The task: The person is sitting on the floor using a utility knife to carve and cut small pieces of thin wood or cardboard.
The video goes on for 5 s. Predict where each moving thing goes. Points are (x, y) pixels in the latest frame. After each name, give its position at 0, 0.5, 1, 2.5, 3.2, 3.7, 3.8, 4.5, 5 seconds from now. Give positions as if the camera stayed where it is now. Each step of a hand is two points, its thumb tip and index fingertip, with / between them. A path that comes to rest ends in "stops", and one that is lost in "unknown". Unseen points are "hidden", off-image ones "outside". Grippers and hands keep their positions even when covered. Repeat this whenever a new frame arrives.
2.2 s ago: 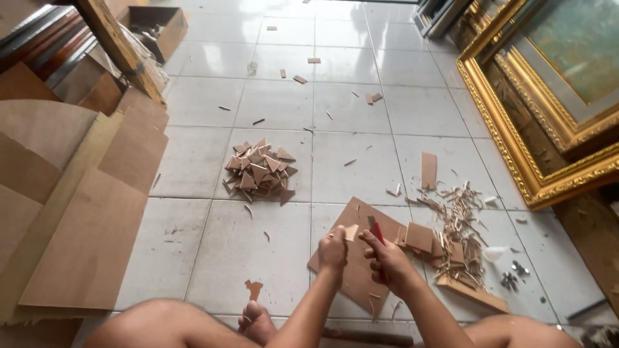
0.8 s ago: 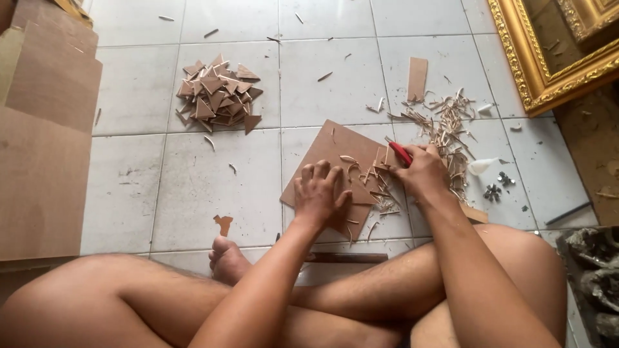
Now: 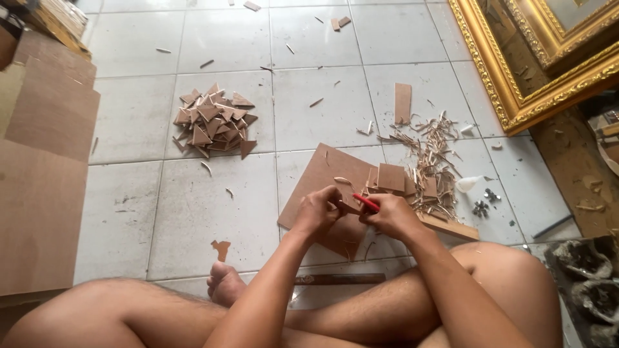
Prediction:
red utility knife: (366, 202) (370, 184) (348, 215) (340, 205) (358, 189) (349, 209) (344, 211) stops
small plywood triangle: (348, 207) (361, 188) (324, 199) (327, 200) (335, 204) (326, 197) stops
left hand: (346, 209)/(341, 203) (327, 176)/(339, 207) (320, 199)/(328, 207) (322, 198)/(327, 209) (336, 199)/(327, 209) (322, 198)/(321, 207) (321, 198)/(324, 207) (318, 195)/(322, 203) (317, 195)/(321, 201)
right hand: (357, 225)/(358, 217) (348, 199)/(353, 195) (342, 214)/(351, 225) (338, 206)/(350, 218) (344, 204)/(344, 205) (336, 206)/(348, 226) (340, 207)/(354, 232) (335, 206)/(353, 229) (333, 205)/(353, 226)

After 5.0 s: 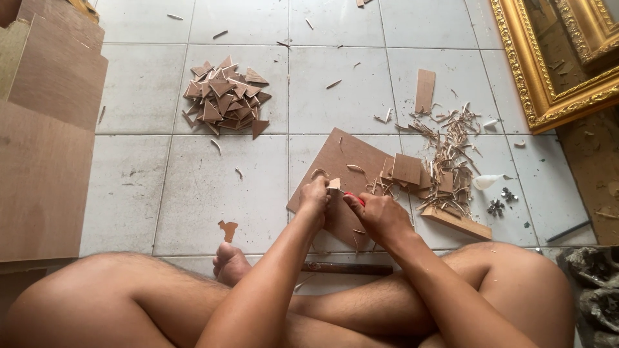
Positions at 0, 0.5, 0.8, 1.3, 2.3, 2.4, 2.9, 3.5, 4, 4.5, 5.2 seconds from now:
red utility knife: (353, 198) (349, 192) (347, 187) (344, 177) (312, 120) (363, 135) (419, 155) (385, 164) (406, 168) (397, 162) (400, 165)
small plywood square: (407, 169) (407, 169) (407, 169) (407, 169) (407, 169) (407, 169) (407, 161) (359, 167) (375, 162) (366, 163) (369, 171)
left hand: (328, 181)/(331, 188) (326, 183)/(329, 186) (325, 178)/(328, 180) (324, 176)/(326, 177) (300, 171)/(328, 190) (309, 168)/(333, 189) (339, 186)/(338, 185) (347, 170)/(342, 163) (356, 167)/(351, 174) (343, 172)/(342, 169) (353, 182)/(353, 184)
right hand: (347, 194)/(364, 217) (344, 187)/(358, 206) (341, 181)/(356, 197) (341, 175)/(350, 193) (298, 129)/(302, 131) (344, 150)/(348, 145) (397, 177)/(419, 150) (364, 169)/(368, 169) (384, 168)/(391, 172) (374, 166)/(382, 167) (376, 167)/(381, 171)

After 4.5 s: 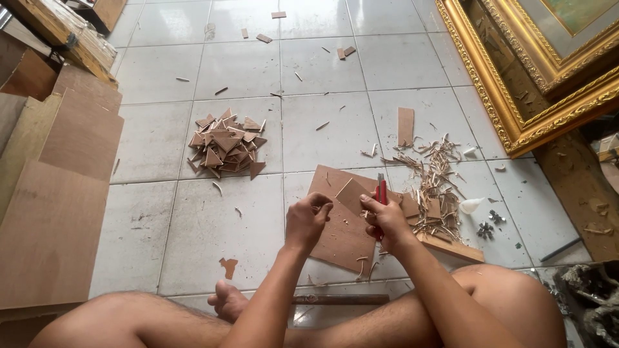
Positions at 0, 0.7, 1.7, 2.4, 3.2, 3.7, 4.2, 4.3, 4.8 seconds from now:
red utility knife: (381, 193) (385, 196) (376, 206) (382, 201) (358, 186) (326, 185) (324, 186) (324, 186) (340, 216)
brown cutting board: (342, 219) (342, 219) (341, 219) (351, 205) (332, 201) stops
small plywood square: (353, 196) (356, 204) (351, 204) (354, 202) (332, 206) (318, 190) (316, 191) (316, 191) (325, 195)
left hand: (332, 205)/(331, 203) (341, 214)/(341, 216) (327, 225)/(300, 205) (335, 201)/(331, 186) (321, 215)/(323, 208) (319, 207)/(315, 202) (322, 203)/(313, 198) stops
right hand: (360, 198)/(368, 198) (364, 199)/(369, 202) (353, 205)/(362, 208) (355, 207)/(368, 212) (341, 193)/(351, 193) (328, 193)/(335, 195) (329, 198)/(335, 195) (330, 199)/(335, 196) (344, 234)/(353, 225)

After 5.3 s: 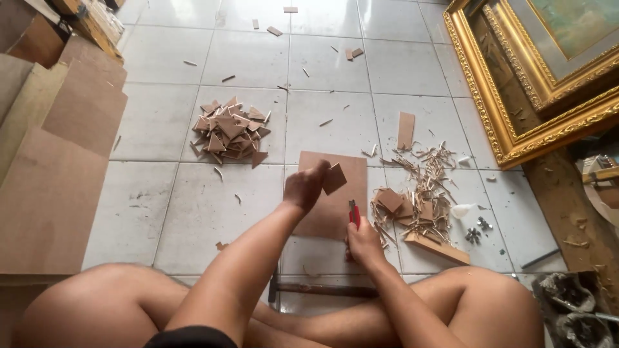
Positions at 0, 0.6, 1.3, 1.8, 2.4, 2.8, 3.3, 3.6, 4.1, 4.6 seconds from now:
red utility knife: (354, 215) (329, 169) (331, 189) (354, 206) (358, 191) (336, 207) (332, 216) stops
small plywood triangle: hidden hidden hidden (325, 180) (328, 192) (315, 199) stops
left hand: (323, 176)/(323, 172) (318, 189)/(315, 186) (319, 187)/(313, 181) (315, 182)/(316, 178) (302, 171)/(316, 186) (308, 197)/(312, 206) stops
right hand: (349, 225)/(346, 231) (327, 179)/(335, 183) (332, 205)/(339, 205) (346, 216)/(345, 221) (341, 198)/(341, 203) (331, 216)/(329, 213) (331, 221)/(338, 228) stops

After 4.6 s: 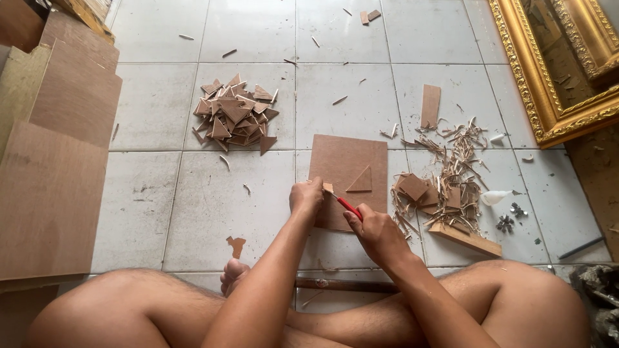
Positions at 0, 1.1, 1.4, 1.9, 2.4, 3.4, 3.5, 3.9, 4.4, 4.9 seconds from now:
red utility knife: (348, 206) (345, 201) (345, 197) (345, 198) (342, 193) (360, 172) (358, 172) (349, 186) (339, 196) (336, 193)
small plywood triangle: (327, 188) (328, 187) (328, 186) (327, 187) (327, 186) (334, 177) (327, 174) (320, 179) stops
left hand: (325, 183)/(325, 193) (324, 181)/(318, 191) (321, 181)/(316, 189) (324, 179)/(319, 190) (325, 180)/(319, 191) (329, 166)/(335, 177) (342, 177)/(337, 183) (314, 177)/(321, 188) stops
right hand: (346, 212)/(357, 225) (339, 206)/(352, 222) (343, 201)/(356, 213) (340, 203)/(355, 216) (338, 196)/(350, 208) (339, 180)/(347, 189) (337, 178)/(344, 189) (346, 196)/(350, 197) (340, 206)/(352, 209) (338, 205)/(349, 207)

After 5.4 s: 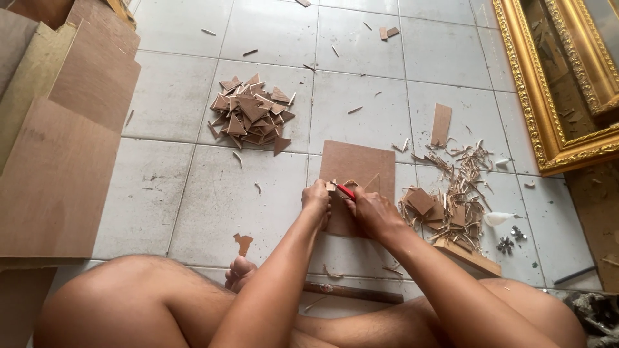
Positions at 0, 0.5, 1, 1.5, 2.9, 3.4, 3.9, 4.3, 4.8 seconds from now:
red utility knife: (345, 191) (351, 185) (377, 173) (400, 190) (386, 191) (365, 215) (364, 221) stops
small plywood triangle: (330, 187) (334, 187) (347, 190) (353, 195) hidden hidden hidden hidden hidden
small plywood triangle: (372, 186) (372, 186) (372, 186) (372, 186) (361, 194) (337, 199) stops
left hand: (325, 185)/(331, 192) (329, 183)/(332, 201) (343, 181)/(340, 198) (354, 175)/(350, 199) (355, 177)/(363, 203) (332, 196)/(337, 205) stops
right hand: (344, 202)/(356, 205) (353, 196)/(352, 211) (354, 176)/(359, 183) (392, 176)/(377, 190) (363, 201)/(365, 194) (366, 228)/(367, 223) (366, 233)/(366, 229) stops

